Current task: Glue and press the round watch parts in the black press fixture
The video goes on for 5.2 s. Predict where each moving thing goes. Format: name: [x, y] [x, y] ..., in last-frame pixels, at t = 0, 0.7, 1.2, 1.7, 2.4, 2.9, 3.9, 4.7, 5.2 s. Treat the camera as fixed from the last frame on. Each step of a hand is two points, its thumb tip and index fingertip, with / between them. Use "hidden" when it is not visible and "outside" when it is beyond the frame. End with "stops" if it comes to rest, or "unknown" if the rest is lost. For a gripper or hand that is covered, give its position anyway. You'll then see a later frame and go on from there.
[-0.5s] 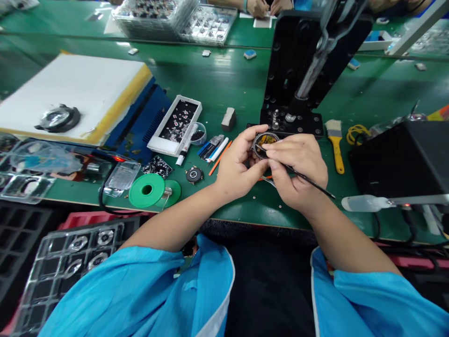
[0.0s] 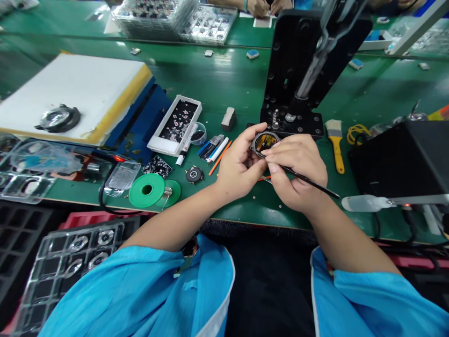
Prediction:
round silver watch case with amber ribbon cable: [265, 144] [265, 147] [265, 148] [265, 145] [261, 143] [257, 139] [257, 138] [256, 137] [259, 144]
black tweezers: [302, 177] [302, 173] [304, 169] [319, 163] [321, 164] [316, 166] [317, 166] [318, 168] [313, 156]
left hand: [272, 164]/[268, 125] [280, 170]/[270, 132] [279, 172]/[268, 132] [277, 172]/[263, 131] [273, 166]/[254, 127] [268, 161]/[250, 124] [270, 159]/[250, 122] [271, 157]/[249, 121] [273, 151]/[260, 136]
right hand: [271, 166]/[266, 168] [274, 160]/[269, 158] [279, 156]/[273, 155] [289, 149]/[283, 150] [293, 150]/[285, 152] [285, 154]/[279, 156] [286, 154]/[280, 159] [285, 156]/[281, 159] [290, 153]/[284, 141]

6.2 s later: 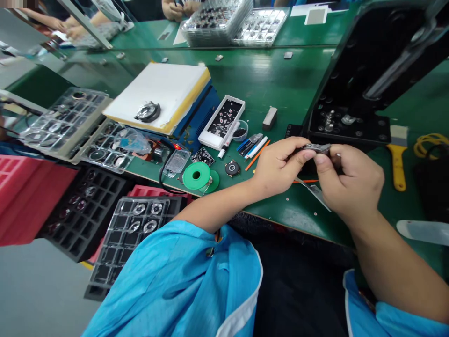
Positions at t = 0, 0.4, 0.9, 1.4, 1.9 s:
black tweezers: [337, 161] [339, 157] [346, 153] [347, 152] [350, 151]
left hand: [321, 152]/[315, 154] [325, 144]/[307, 151] [319, 152]/[310, 149] [326, 151]/[310, 149] [316, 160]/[312, 149]
right hand: [317, 157]/[320, 166] [319, 154]/[314, 149] [323, 154]/[317, 150] stops

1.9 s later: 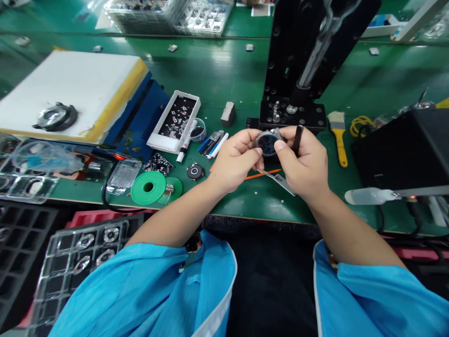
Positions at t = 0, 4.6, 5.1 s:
round silver watch case with amber ribbon cable: [268, 143] outside outside
black tweezers: [297, 139] [259, 187] [259, 187]
right hand: [277, 143]/[273, 140] outside outside

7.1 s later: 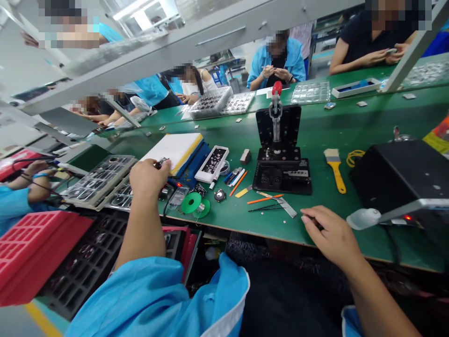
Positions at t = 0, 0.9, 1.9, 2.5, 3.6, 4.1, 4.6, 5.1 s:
round black and silver watch case: [160, 164] [243, 206] [275, 218] stops
translucent glue squeeze bottle: [363, 219] [363, 219] [363, 219] [365, 215] [358, 220] [309, 237] stops
left hand: [170, 163]/[156, 171] [247, 210]/[244, 200] [279, 229]/[275, 214] [279, 230]/[275, 214] [279, 227]/[274, 216] stops
right hand: [304, 216]/[300, 214] [303, 215]/[300, 213] [384, 241]/[403, 238] [350, 220]/[374, 209] [345, 224]/[359, 213] [304, 239]/[300, 222] stops

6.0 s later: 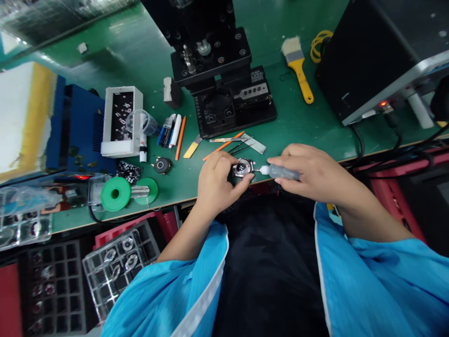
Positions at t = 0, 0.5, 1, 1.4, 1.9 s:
translucent glue squeeze bottle: [281, 172] [282, 166] [279, 166] [281, 168] [279, 156]
left hand: [250, 173]/[240, 165] [250, 173]/[240, 165] [250, 173]/[239, 165] [249, 172]/[240, 165] [250, 176]/[248, 160]
right hand: [279, 176]/[267, 167] [278, 168]/[267, 157] [276, 169]/[265, 159] [278, 172]/[266, 164] [278, 160]/[269, 147]

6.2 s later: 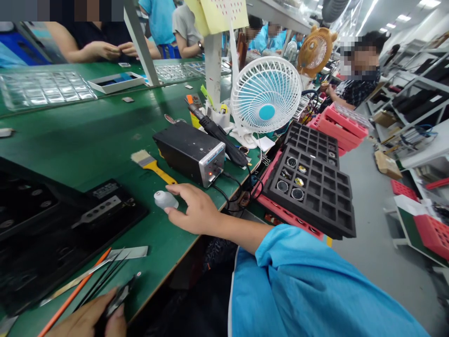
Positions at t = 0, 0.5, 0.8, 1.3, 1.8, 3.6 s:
right hand: [164, 209]/[163, 188] [164, 209]/[163, 188] [164, 209]/[164, 188] [172, 209]/[169, 189] [174, 208]/[171, 188] [104, 249]/[90, 219]

